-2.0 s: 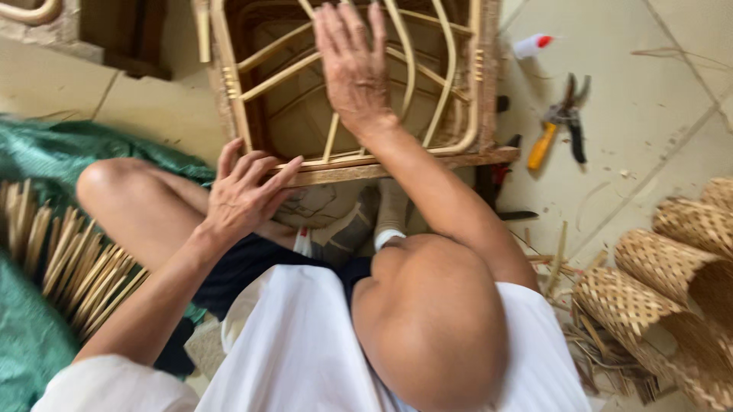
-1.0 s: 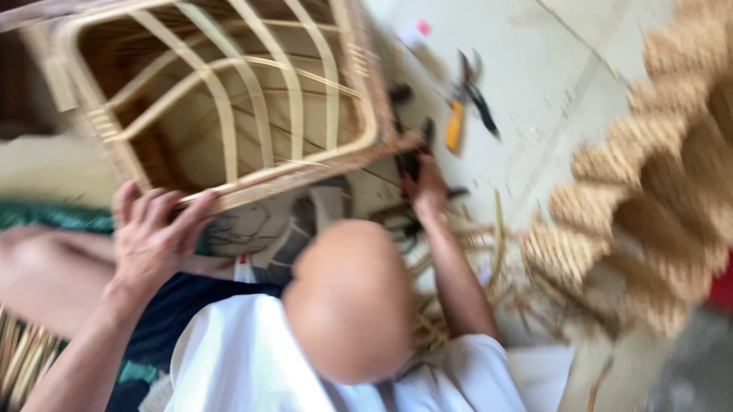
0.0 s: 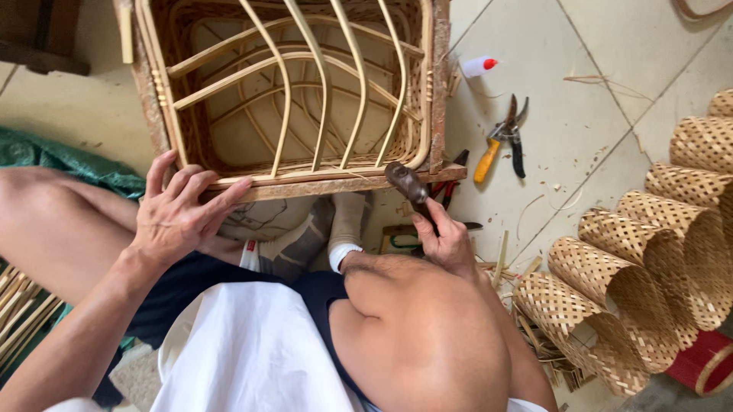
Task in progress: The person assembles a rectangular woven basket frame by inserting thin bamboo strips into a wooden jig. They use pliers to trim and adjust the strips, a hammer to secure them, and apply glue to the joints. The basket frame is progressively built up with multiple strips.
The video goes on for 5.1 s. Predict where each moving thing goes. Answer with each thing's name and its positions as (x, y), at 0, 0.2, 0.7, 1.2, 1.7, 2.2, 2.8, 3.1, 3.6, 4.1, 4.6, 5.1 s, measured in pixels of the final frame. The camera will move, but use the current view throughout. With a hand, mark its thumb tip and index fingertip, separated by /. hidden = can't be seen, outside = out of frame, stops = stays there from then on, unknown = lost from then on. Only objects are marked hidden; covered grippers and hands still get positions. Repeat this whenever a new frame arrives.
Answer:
wooden jig holding a rectangular woven basket: (292, 86) (292, 86) (292, 86) (292, 86) (292, 86) (292, 86) (292, 86) (292, 86) (292, 86) (292, 86) (291, 79) (280, 53)
hammer with dark handle: (421, 204) (446, 202) (465, 133) (310, 0) outside (230, 5) (156, 78) (149, 88) (236, 236) (394, 40) outside (478, 7)
left hand: (228, 201)/(249, 178) (225, 199)/(251, 176) (198, 166)/(194, 137) outside outside (186, 161)/(142, 135) (111, 150)/(104, 131) (102, 154)/(128, 143) (92, 217)/(76, 202) (240, 208)/(252, 231) (240, 193)/(254, 212) (202, 143)/(217, 159)
right hand: (421, 220)/(424, 204) (442, 211)/(437, 204) (461, 127)/(454, 124) outside outside outside (106, 51)/(94, 27) (128, 75)/(104, 39) (228, 237)/(203, 214) (367, 11)/outside outside outside

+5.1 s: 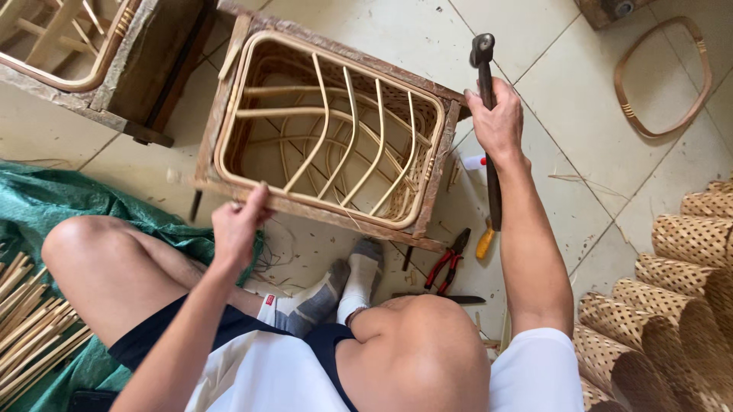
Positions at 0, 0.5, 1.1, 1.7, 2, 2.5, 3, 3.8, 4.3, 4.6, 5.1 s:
wooden jig holding a rectangular woven basket: (330, 128) (318, 105) (341, 90) (336, 119) (345, 124) (338, 120) (340, 115) (334, 113) stops
hammer with dark handle: (489, 114) (459, 117) (451, 191) (448, 225) (449, 190) (422, 253) (442, 237) (424, 215) stops
red and black handled pliers: (449, 259) (449, 259) (449, 259) (449, 259) (449, 259) (449, 259) (449, 259) (449, 259) (476, 263) (465, 149) (303, 28)
left hand: (261, 188)/(267, 203) (296, 176)/(274, 163) (274, 107)/(251, 81) (260, 210)/(254, 183) (265, 201)/(254, 179) (248, 200)/(243, 184) (224, 199)/(246, 192) (233, 195)/(248, 202) (234, 156)/(245, 158) (251, 24)/(225, 7) (267, 31)/outside
right hand: (468, 93)/(479, 85) (443, 103)/(455, 103) (440, 179)/(445, 187) (435, 220)/(435, 212) (434, 161)/(435, 147) (418, 256)/(421, 239) (434, 242)/(438, 231) (439, 230)/(449, 220) (467, 265)/(472, 266) (449, 188)/(442, 169) (313, 57)/(308, 65)

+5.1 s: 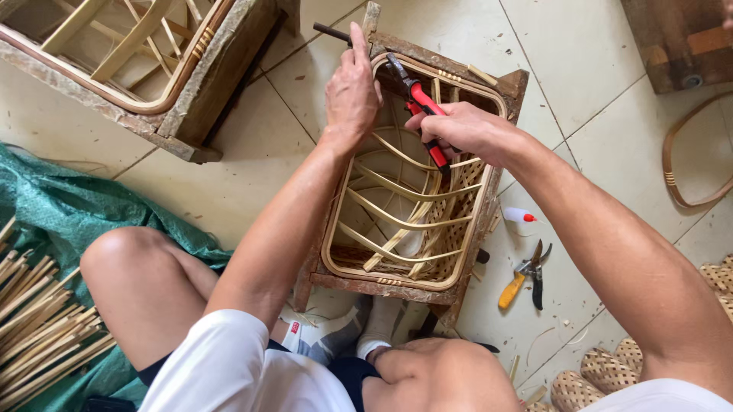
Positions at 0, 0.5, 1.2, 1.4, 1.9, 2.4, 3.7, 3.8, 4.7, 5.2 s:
red and black handled pliers: (419, 101) (434, 95) (458, 89) (462, 98) (434, 113) (406, 112) (362, 326) (341, 284) (338, 185) (330, 181)
left hand: (367, 81)/(347, 24) (377, 85)/(355, 34) (381, 85)/(358, 33) (378, 82)/(360, 31) (352, 134)/(340, 90) (356, 131)/(344, 95) (322, 183)/(311, 158) (321, 183)/(310, 157) (324, 187)/(313, 160) (316, 182)/(306, 158)
right hand: (427, 135)/(412, 133) (433, 126)/(423, 132) (439, 126)/(423, 132) (436, 121)/(426, 130) (426, 135)/(414, 125) (426, 121)/(434, 123) (431, 254)/(435, 246) (424, 217)/(417, 206) (407, 172)/(396, 161) (391, 161)/(400, 164)

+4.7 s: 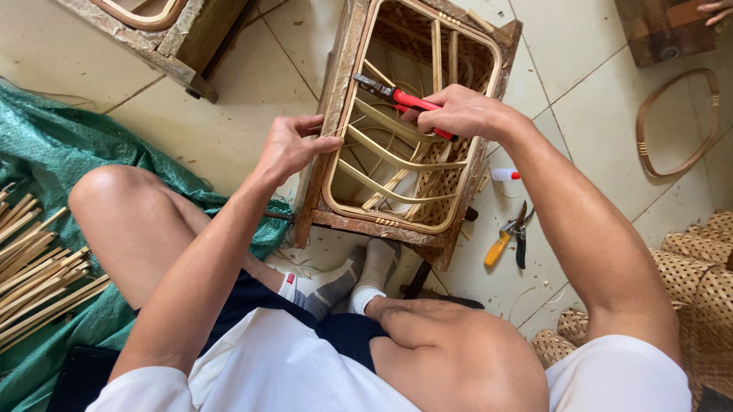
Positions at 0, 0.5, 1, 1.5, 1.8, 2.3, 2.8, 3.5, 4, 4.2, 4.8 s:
red and black handled pliers: (403, 100) (390, 94) (508, 275) (534, 269) (600, 160) (550, 101) (545, 193) (479, 281) (492, 259) (498, 255) (513, 267)
left hand: (338, 143)/(323, 118) (329, 139)/(315, 115) (323, 233)/(323, 217) (362, 237)/(370, 204) (366, 239)/(372, 207) (367, 240)/(373, 209) (359, 239)/(369, 206) (350, 230)/(387, 211) (414, 270)/(436, 255) (414, 256)/(444, 237) (438, 268)/(459, 251)
right hand: (424, 127)/(410, 119) (407, 116)/(413, 122) (491, 275)/(483, 287) (494, 274)/(532, 267) (547, 174)/(594, 158) (519, 123)/(548, 94) (508, 214)/(541, 190) (459, 296)/(485, 278) (464, 265)/(490, 260) (467, 260)/(494, 259) (441, 323)/(459, 323)

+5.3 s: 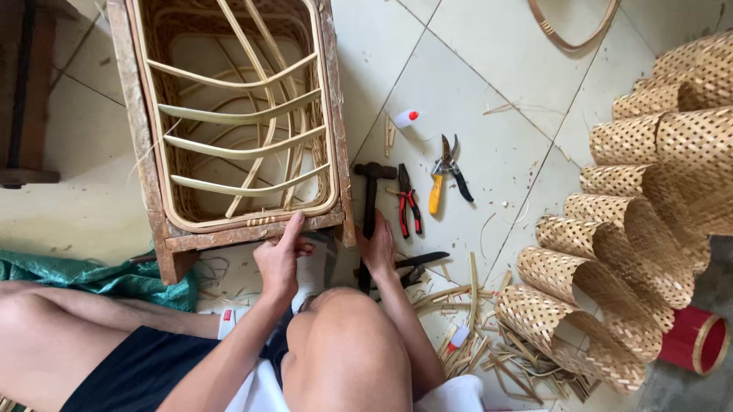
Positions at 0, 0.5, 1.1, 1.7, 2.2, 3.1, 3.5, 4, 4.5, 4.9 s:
red and black handled pliers: (407, 198) (407, 198) (407, 198) (409, 183) (348, 171) (303, 164) (310, 170) (393, 167) (395, 212) (395, 212)
white glue bottle with red cap: (405, 118) (405, 118) (405, 118) (405, 118) (405, 118) (405, 118) (405, 118) (405, 118) (405, 118) (414, 106)
small dark metal hand tool: (416, 273) (410, 275) (415, 272) (405, 257) stops
left hand: (297, 221)/(302, 232) (294, 211)/(302, 224) (295, 215)/(303, 233) (273, 214)/(291, 232) (272, 208)/(286, 227) (282, 201)/(292, 215) (262, 220)/(279, 231) (143, 291)/(167, 296) (56, 273)/(48, 274) (18, 317)/outside
right hand: (360, 230)/(380, 210) (388, 278)/(417, 277) (404, 286)/(407, 287) (408, 212)/(429, 192) (406, 199)/(383, 175) (358, 156)/(358, 150) (370, 187)/(339, 162) (393, 193)/(394, 192) (398, 213)/(411, 212) (394, 94)/(408, 98)

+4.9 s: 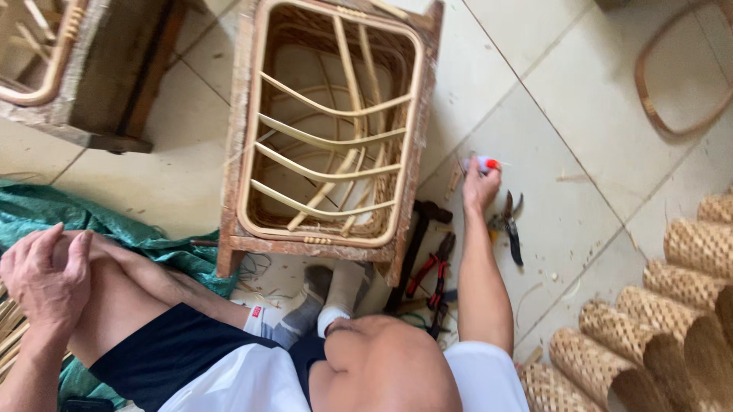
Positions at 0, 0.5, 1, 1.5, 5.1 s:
white glue bottle with red cap: (482, 165) (395, 40) (362, 25) (362, 28) (437, 148)
left hand: (76, 252)/(58, 246) (80, 248)/(62, 242) (80, 257)/(64, 247) (86, 251)/(67, 247) (82, 258)/(84, 256)
right hand: (472, 152)/(482, 159) (377, 60)/(390, 26) (356, 39)/(357, 8) (358, 39)/(358, 12) (441, 139)/(427, 142)

